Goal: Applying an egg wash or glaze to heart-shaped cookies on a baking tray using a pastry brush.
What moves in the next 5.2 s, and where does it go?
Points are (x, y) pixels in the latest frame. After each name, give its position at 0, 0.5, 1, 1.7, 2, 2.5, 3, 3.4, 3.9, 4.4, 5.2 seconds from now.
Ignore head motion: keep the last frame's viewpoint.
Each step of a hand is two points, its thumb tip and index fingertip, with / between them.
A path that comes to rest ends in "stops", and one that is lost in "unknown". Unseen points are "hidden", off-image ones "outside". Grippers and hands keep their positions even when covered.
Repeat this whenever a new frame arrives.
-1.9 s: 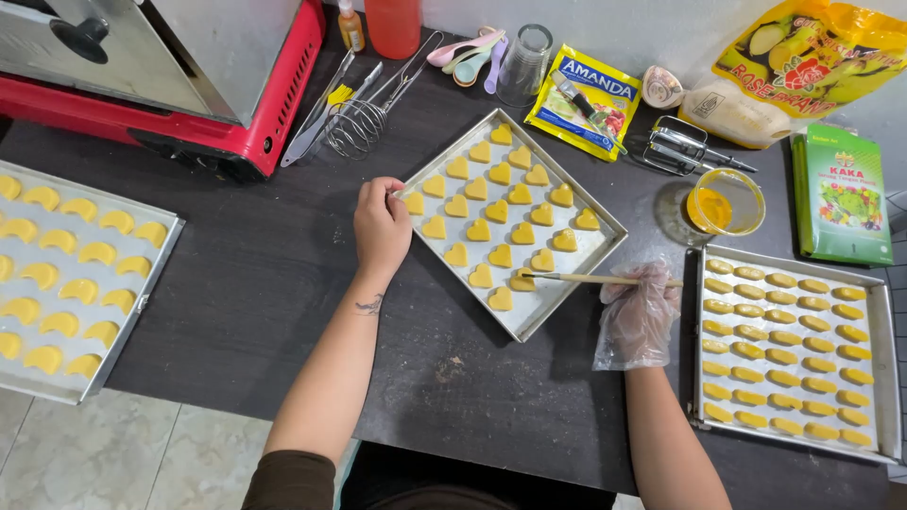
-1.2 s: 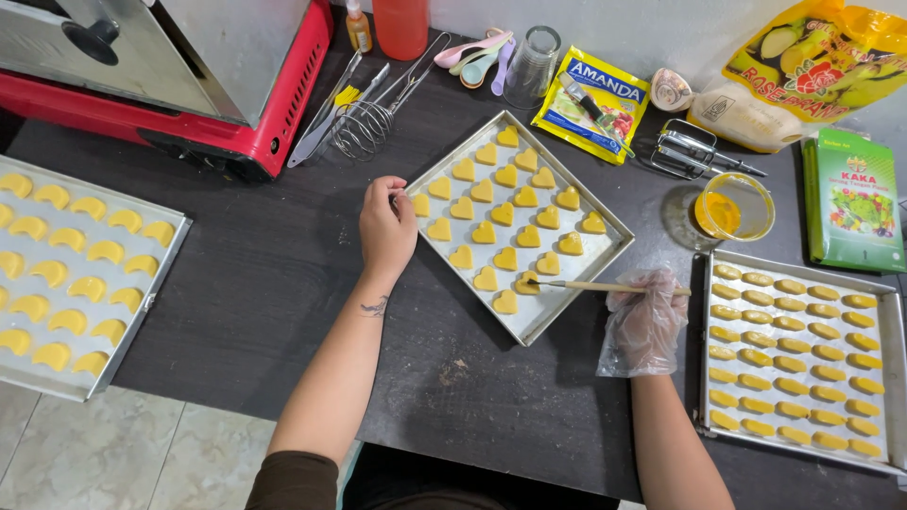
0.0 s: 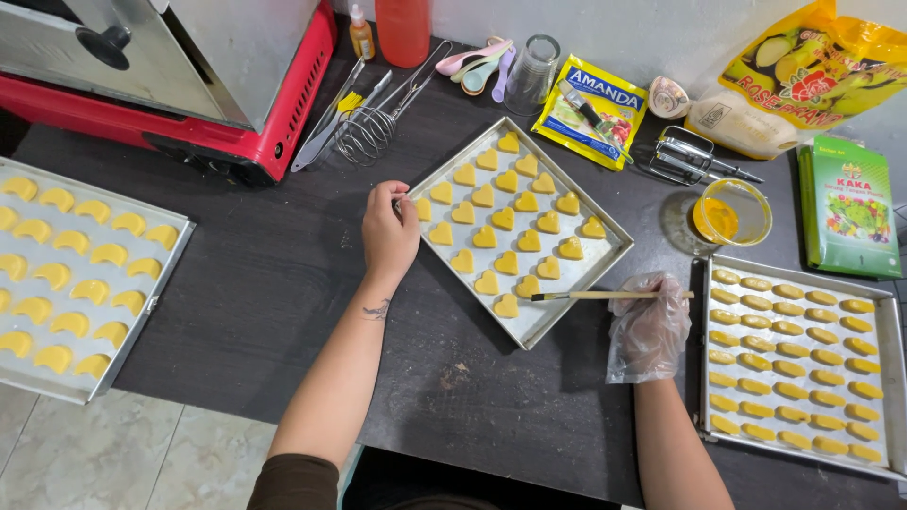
wooden-handled pastry brush: (611, 295) (609, 296) (610, 295) (605, 293) (587, 297) (580, 299) (586, 299) (612, 287) stops
right hand: (653, 272)/(632, 289) (649, 275)/(631, 292) (642, 278)/(627, 293) (631, 277)/(622, 290) (619, 282)/(610, 295) (623, 277)/(604, 298) (630, 274)/(611, 295) (658, 268)/(639, 284) (657, 264)/(631, 282) (662, 268)/(639, 286) (661, 270)/(639, 289)

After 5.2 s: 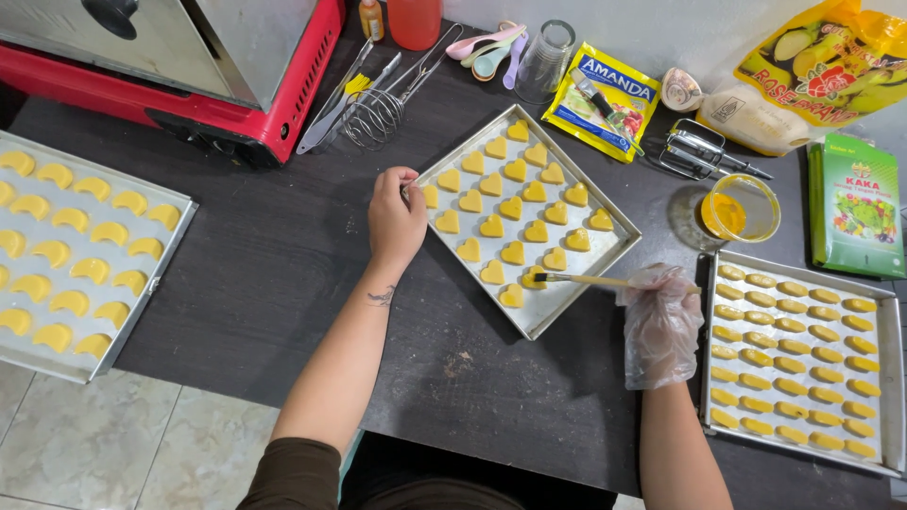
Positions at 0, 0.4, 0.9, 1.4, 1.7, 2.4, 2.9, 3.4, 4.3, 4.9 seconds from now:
right hand: (669, 264)/(646, 282) (661, 262)/(636, 284) (688, 264)/(654, 285) (676, 261)/(653, 279) (679, 260)/(653, 277) (660, 262)/(627, 284) (673, 264)/(640, 280) (680, 258)/(649, 278) (667, 259)/(640, 274) (666, 264)/(653, 283)

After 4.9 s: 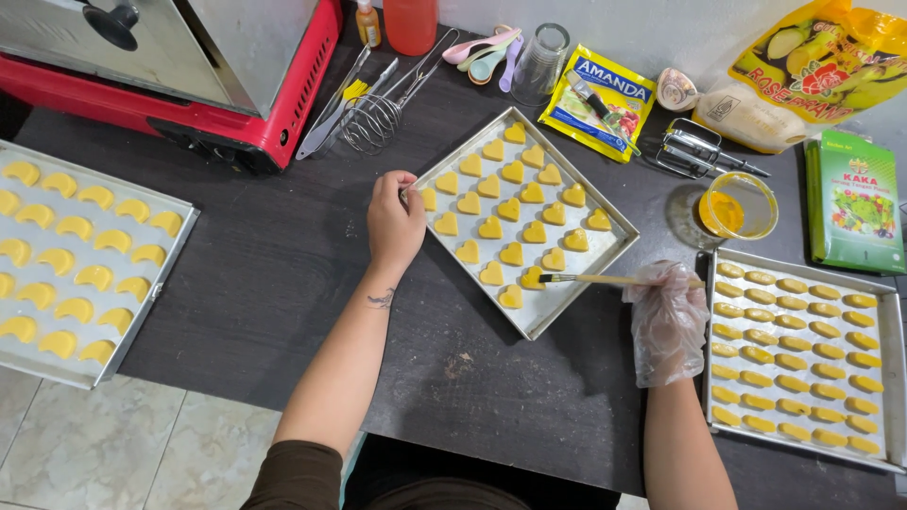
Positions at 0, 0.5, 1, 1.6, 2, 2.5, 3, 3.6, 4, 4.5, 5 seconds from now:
right hand: (663, 263)/(651, 282) (674, 264)/(666, 283) (663, 262)/(664, 281) (654, 264)/(649, 277) (656, 265)/(644, 276) (647, 260)/(636, 275) (666, 260)/(650, 282) (638, 264)/(626, 284) (666, 262)/(648, 284) (658, 259)/(642, 282) (683, 267)/(669, 284)

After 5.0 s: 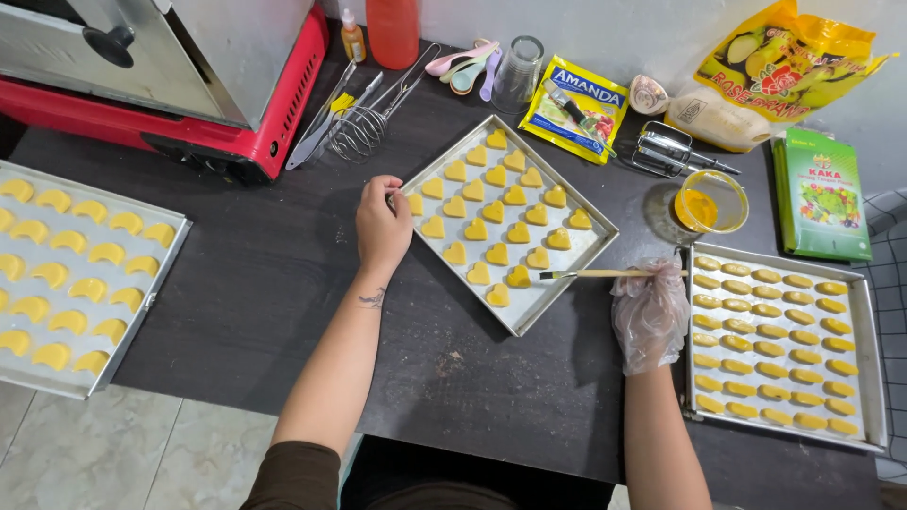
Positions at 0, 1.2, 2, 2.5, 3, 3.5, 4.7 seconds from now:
wooden-handled pastry brush: (612, 273) (593, 267) (597, 279) (594, 275) (587, 272) (592, 269) (612, 264)
right hand: (660, 259)/(648, 276) (643, 251)/(628, 265) (645, 257)/(632, 272) (644, 253)/(620, 265) (648, 253)/(627, 263) (655, 251)/(632, 262) (664, 253)/(644, 265)

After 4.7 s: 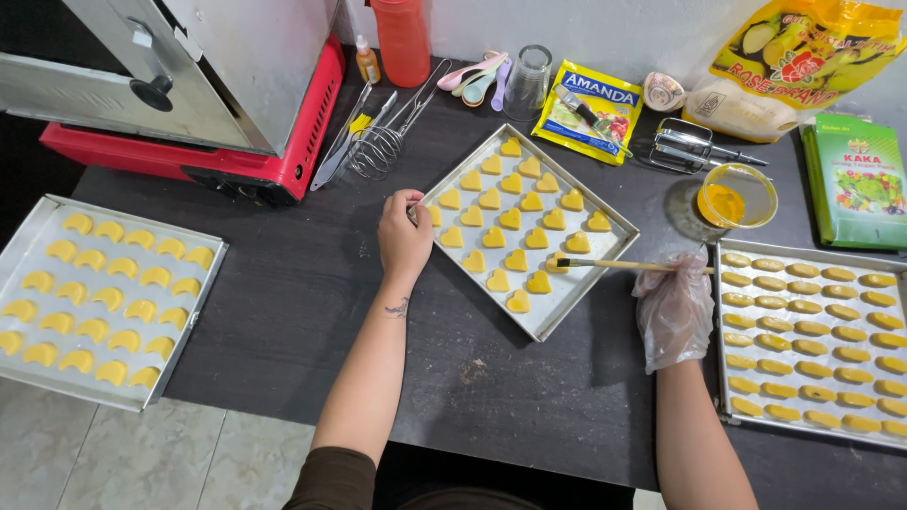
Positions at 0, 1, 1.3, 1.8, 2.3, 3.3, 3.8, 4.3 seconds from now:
right hand: (688, 252)/(667, 265) (666, 254)/(649, 274) (665, 254)/(647, 272) (682, 257)/(664, 273) (673, 258)/(659, 276) (695, 256)/(671, 272) (683, 263)/(670, 278) (684, 262)/(675, 270)

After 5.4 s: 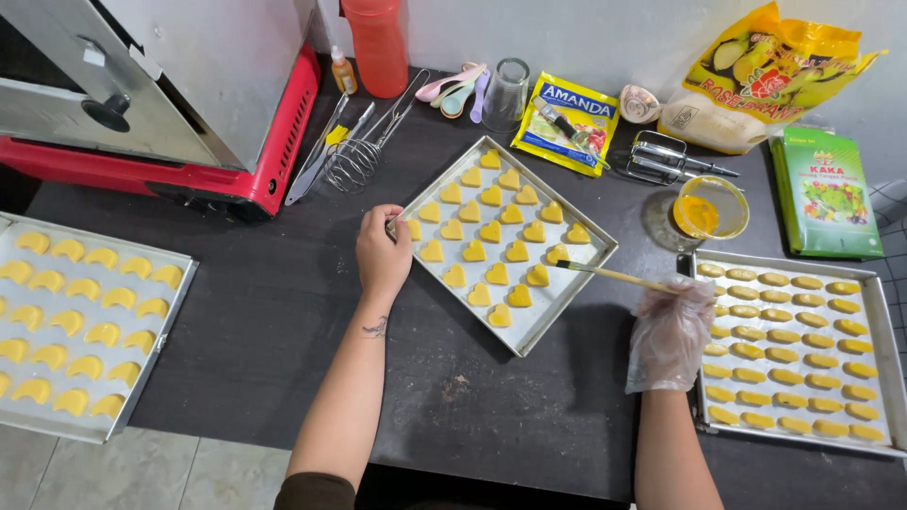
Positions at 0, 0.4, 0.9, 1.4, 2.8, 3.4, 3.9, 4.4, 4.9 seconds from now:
wooden-handled pastry brush: (631, 279) (631, 281) (614, 277) (655, 273) (720, 226) (727, 225) (735, 239) (739, 257) (658, 248)
metal baking tray of heart-shaped cookies: (503, 242) (501, 241) (502, 242) (502, 242) (503, 268) stops
left hand: (398, 222)/(398, 214) (398, 221)/(397, 211) (399, 221)/(398, 212) (399, 221)/(399, 212) (407, 219)/(414, 209) stops
right hand: (703, 278)/(668, 287) (698, 280)/(671, 288) (669, 275)/(652, 281) (689, 271)/(674, 282) (749, 242)/(741, 239) (753, 239)/(746, 235) (770, 258)/(756, 251) (798, 281)/(774, 285) (719, 269)/(698, 264)

